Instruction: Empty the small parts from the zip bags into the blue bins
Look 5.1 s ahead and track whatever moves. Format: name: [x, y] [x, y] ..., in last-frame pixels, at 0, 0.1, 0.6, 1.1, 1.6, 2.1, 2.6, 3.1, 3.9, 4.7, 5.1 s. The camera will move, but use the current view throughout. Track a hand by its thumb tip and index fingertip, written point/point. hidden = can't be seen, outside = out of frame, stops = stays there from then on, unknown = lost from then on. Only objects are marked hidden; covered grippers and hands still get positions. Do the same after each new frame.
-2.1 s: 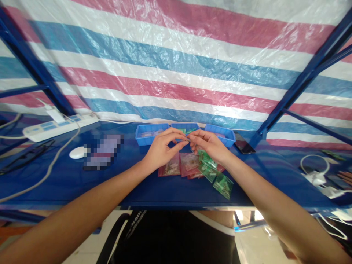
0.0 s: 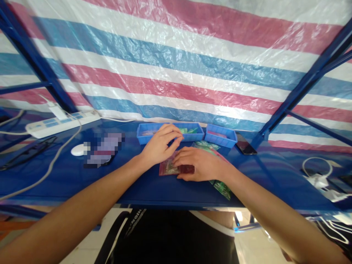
pink zip bag of parts: [169, 166] [169, 166] [168, 162] [182, 137] [177, 132] [185, 140] [184, 138] [187, 137] [188, 135] [193, 136] [193, 139]
left hand: [183, 140]/[185, 141] [182, 140]/[185, 141] [181, 136]/[182, 139] [184, 145]/[183, 133] [178, 131]/[172, 119] [183, 137]/[178, 124] [186, 142]/[186, 141] [186, 139]/[185, 131] [187, 143]/[189, 138] [188, 144]/[192, 138] [188, 143]/[188, 129]
right hand: [180, 177]/[176, 173] [179, 175]/[175, 173] [179, 166]/[173, 169] [195, 136]/[197, 131] [198, 130]/[199, 128] [191, 139]/[192, 137] [193, 135]/[192, 136] [190, 140]/[191, 130] [194, 134]/[191, 137] [197, 138]/[193, 136] [197, 138]/[197, 137]

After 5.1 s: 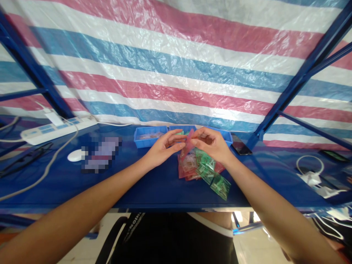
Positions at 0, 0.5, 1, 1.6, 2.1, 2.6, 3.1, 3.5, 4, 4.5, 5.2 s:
pink zip bag of parts: [189, 142] [183, 146] [210, 117] [221, 124] [215, 131] [214, 132] [212, 134] [217, 136] stops
small clear zip bag: hidden hidden hidden hidden hidden hidden hidden [189, 161] [188, 161] [189, 155] [182, 146]
left hand: [184, 146]/[184, 132] [183, 146]/[183, 139] [180, 139]/[179, 138] [182, 141]/[181, 143] [182, 142]/[182, 145] [183, 142]/[182, 146] [183, 142]/[182, 146] [183, 142]/[182, 146] [191, 177]/[197, 156] [187, 153]/[189, 153] [183, 151]/[184, 137]
right hand: [192, 141]/[192, 139] [187, 145]/[189, 136] [211, 123]/[214, 116] [225, 121]/[228, 120] [218, 129]/[220, 124] [216, 128]/[222, 120] [215, 130]/[217, 126] [219, 123]/[220, 127] [211, 129]/[213, 134] [198, 136]/[196, 135] [185, 150]/[184, 138]

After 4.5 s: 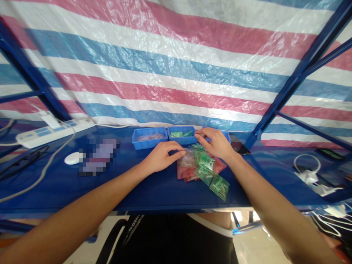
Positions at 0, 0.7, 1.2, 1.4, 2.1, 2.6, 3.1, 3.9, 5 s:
small clear zip bag: [188, 156] [181, 147] [180, 145] [181, 145] [180, 145] [180, 144] [180, 141] [157, 128] hidden
left hand: [185, 154]/[188, 154] [182, 152]/[182, 138] [178, 152]/[182, 132] [180, 150]/[182, 133] [180, 147]/[181, 132] [181, 147]/[182, 133] [182, 147]/[182, 134] [161, 131]/[159, 123] [177, 147]/[179, 148]
right hand: [197, 137]/[194, 136] [184, 151]/[183, 139] [183, 150]/[183, 140] [184, 150]/[184, 139] [183, 148]/[183, 139] [184, 147]/[185, 137] [185, 143]/[189, 137] [188, 135]/[188, 138] [183, 179]/[176, 163]

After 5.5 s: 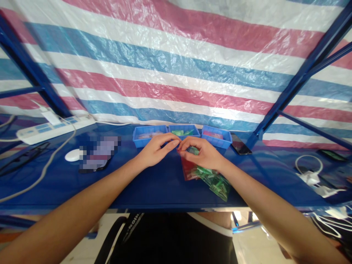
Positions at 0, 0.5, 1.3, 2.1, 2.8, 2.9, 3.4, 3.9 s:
pink zip bag of parts: [186, 155] [184, 145] [180, 139] [184, 139] [179, 143] [182, 143] [188, 136] [219, 125]
left hand: [179, 144]/[182, 145] [182, 146]/[179, 146] [179, 142]/[180, 139] [180, 141]/[177, 132] [180, 141]/[176, 127] [180, 143]/[177, 129] [181, 143]/[177, 131] [181, 142]/[178, 134]
right hand: [182, 155]/[183, 156] [187, 141]/[188, 137] [192, 134]/[187, 130] [192, 135]/[192, 134] [186, 144]/[188, 133] [188, 142]/[189, 132] [194, 134]/[196, 126] [221, 122]/[221, 120]

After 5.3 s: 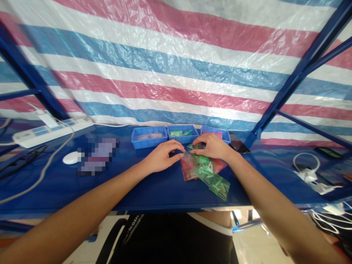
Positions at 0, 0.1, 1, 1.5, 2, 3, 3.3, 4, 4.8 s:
green zip bag of parts: [197, 149] [197, 149] [183, 142] [183, 141] [185, 143] [186, 139] [182, 137] [193, 131] [188, 132]
left hand: [184, 156]/[188, 153] [184, 154]/[187, 149] [184, 151]/[182, 134] [180, 143]/[180, 138] [181, 149]/[186, 140] [182, 147]/[184, 140] [178, 139]/[177, 144] [187, 169]/[196, 161] [184, 157]/[186, 157]
right hand: [193, 151]/[193, 147] [193, 151]/[192, 149] [187, 145]/[186, 137] [189, 138]/[187, 143] [189, 138]/[195, 146] [189, 137]/[195, 145] [195, 130]/[188, 141] [198, 130]/[196, 130] [197, 133]/[195, 135]

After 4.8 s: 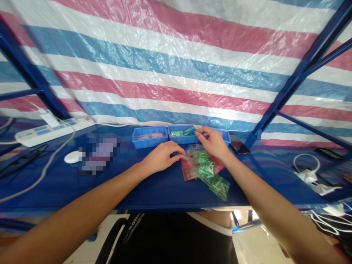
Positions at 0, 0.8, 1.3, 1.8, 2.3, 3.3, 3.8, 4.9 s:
small clear zip bag: [191, 150] [185, 146] [183, 145] [183, 143] [181, 144] [182, 146] [177, 144] hidden
left hand: [185, 157]/[187, 157] [183, 149]/[184, 140] [183, 147]/[182, 135] [183, 149]/[181, 138] [182, 152]/[181, 138] [182, 154]/[183, 138] [182, 152]/[183, 138] [164, 139]/[166, 139]
right hand: [197, 133]/[195, 135] [186, 148]/[185, 141] [185, 150]/[184, 142] [185, 149]/[185, 141] [183, 150]/[184, 142] [184, 149]/[183, 141] [184, 148]/[184, 141] [188, 178]/[185, 162]

